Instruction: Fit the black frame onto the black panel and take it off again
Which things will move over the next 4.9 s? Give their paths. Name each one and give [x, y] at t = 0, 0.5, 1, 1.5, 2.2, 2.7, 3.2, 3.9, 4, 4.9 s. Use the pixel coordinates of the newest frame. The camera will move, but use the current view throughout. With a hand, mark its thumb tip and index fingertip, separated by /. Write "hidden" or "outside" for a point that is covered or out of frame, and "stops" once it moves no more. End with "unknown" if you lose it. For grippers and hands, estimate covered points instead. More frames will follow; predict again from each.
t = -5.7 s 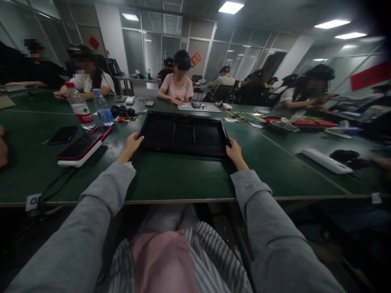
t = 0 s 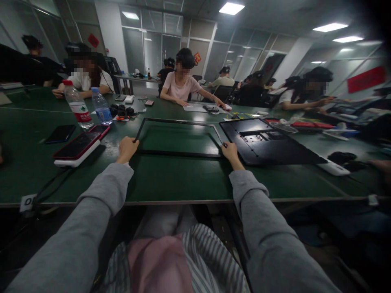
black rectangular bezel frame: [179, 137] [179, 141] [185, 139] [185, 136] [188, 114] [183, 102] [182, 106] [180, 132] [180, 132] [182, 135]
black plastic back panel: [265, 142] [265, 142] [265, 142] [265, 142] [265, 142] [221, 139] [184, 135] stops
right hand: [221, 146]/[221, 144] [221, 148]/[220, 145] [226, 147]/[226, 142] [229, 143]/[229, 138] [270, 160]/[293, 169] unknown

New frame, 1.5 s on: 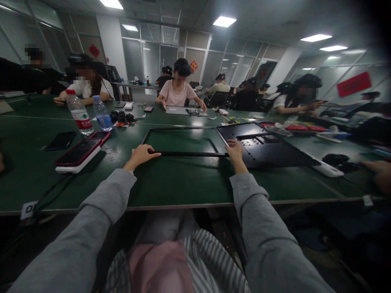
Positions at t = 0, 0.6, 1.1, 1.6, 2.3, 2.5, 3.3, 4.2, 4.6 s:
black rectangular bezel frame: [184, 141] [186, 120] [181, 109] [180, 113] [179, 137] [179, 137] [181, 139] stops
black plastic back panel: [261, 145] [261, 146] [219, 143] [182, 140] [179, 141] stops
left hand: [160, 154]/[153, 154] [154, 139]/[149, 144] [150, 134]/[145, 141] [148, 139]/[142, 140] [152, 153]/[146, 152] [152, 154]/[146, 154] [139, 141]/[137, 143] [148, 141]/[143, 134] [138, 145]/[138, 141]
right hand: [226, 147]/[226, 142] [267, 163]/[290, 171] unknown

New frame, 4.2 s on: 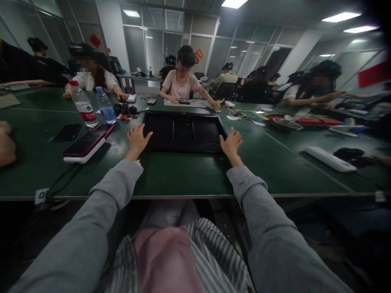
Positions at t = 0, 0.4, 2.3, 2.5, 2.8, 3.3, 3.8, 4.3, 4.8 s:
black rectangular bezel frame: [184, 132] [183, 133] [279, 129] [274, 117] [237, 105] [192, 115] [182, 130] [180, 135] [181, 138]
black plastic back panel: [184, 133] [183, 134] [272, 137] stops
left hand: [152, 133]/[146, 125] [142, 137]/[142, 133] [141, 136]/[139, 137] [140, 136]/[138, 137] [139, 131]/[138, 136] [145, 132]/[142, 127] [140, 135]/[140, 136] [142, 138]/[141, 140] [144, 138]/[142, 138]

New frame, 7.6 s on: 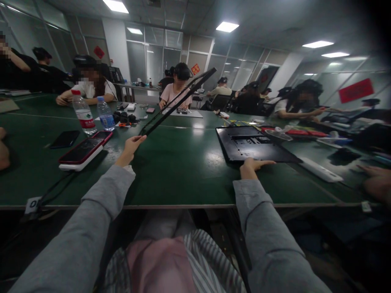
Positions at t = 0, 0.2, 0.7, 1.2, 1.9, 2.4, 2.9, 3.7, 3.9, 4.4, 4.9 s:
black rectangular bezel frame: [177, 103] [176, 104] [186, 119] [186, 136] [184, 139] [182, 140] [182, 140] [189, 142] [199, 140] [249, 142] [260, 143]
black plastic back panel: [253, 144] [242, 143] [211, 142] [185, 140] [185, 140] [182, 141] [182, 142] [189, 143] [199, 142] [249, 144] [256, 147]
left hand: [149, 135]/[144, 138] [150, 135]/[144, 138] [152, 142]/[147, 140] [155, 148]/[154, 145] [150, 143]/[148, 144] [141, 143]/[140, 142] [142, 142]/[140, 141] [132, 141]/[133, 140] [131, 142]/[130, 139] [134, 144]/[134, 145] [135, 145]/[134, 145]

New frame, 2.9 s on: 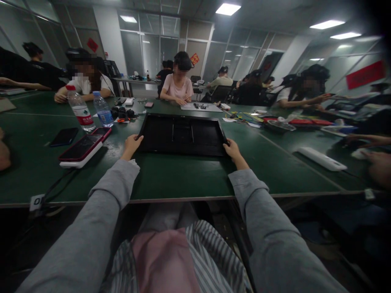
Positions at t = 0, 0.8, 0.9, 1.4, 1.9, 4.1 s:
black rectangular bezel frame: [182, 133] [189, 135] [200, 133] [250, 133] [262, 133] [176, 139]
black plastic back panel: [182, 135] [189, 136] [200, 135] [250, 135] [259, 138] [259, 138]
left hand: [141, 137]/[140, 137] [131, 137]/[132, 136] [130, 138]/[129, 135] [134, 140]/[134, 140] [134, 141]/[133, 141] [140, 142]/[139, 141]
right hand: [222, 144]/[222, 138] [226, 142]/[227, 136] [233, 142]/[234, 137] [262, 155]/[282, 157] [254, 141]/[265, 131] [215, 145]/[215, 139]

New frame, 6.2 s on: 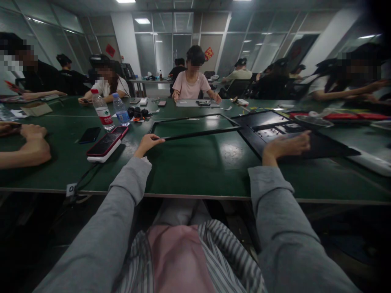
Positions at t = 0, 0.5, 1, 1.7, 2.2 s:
black rectangular bezel frame: [194, 127] [194, 114] [195, 99] [190, 128] [189, 131]
black plastic back panel: [286, 135] hidden hidden [190, 135] [190, 135]

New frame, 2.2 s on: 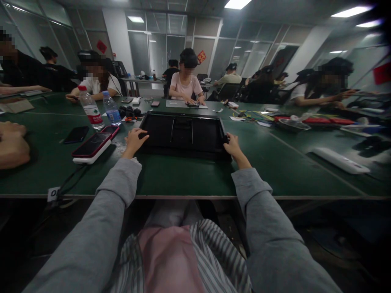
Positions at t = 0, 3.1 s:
right hand: [223, 145]/[226, 133] [219, 139]/[219, 137]

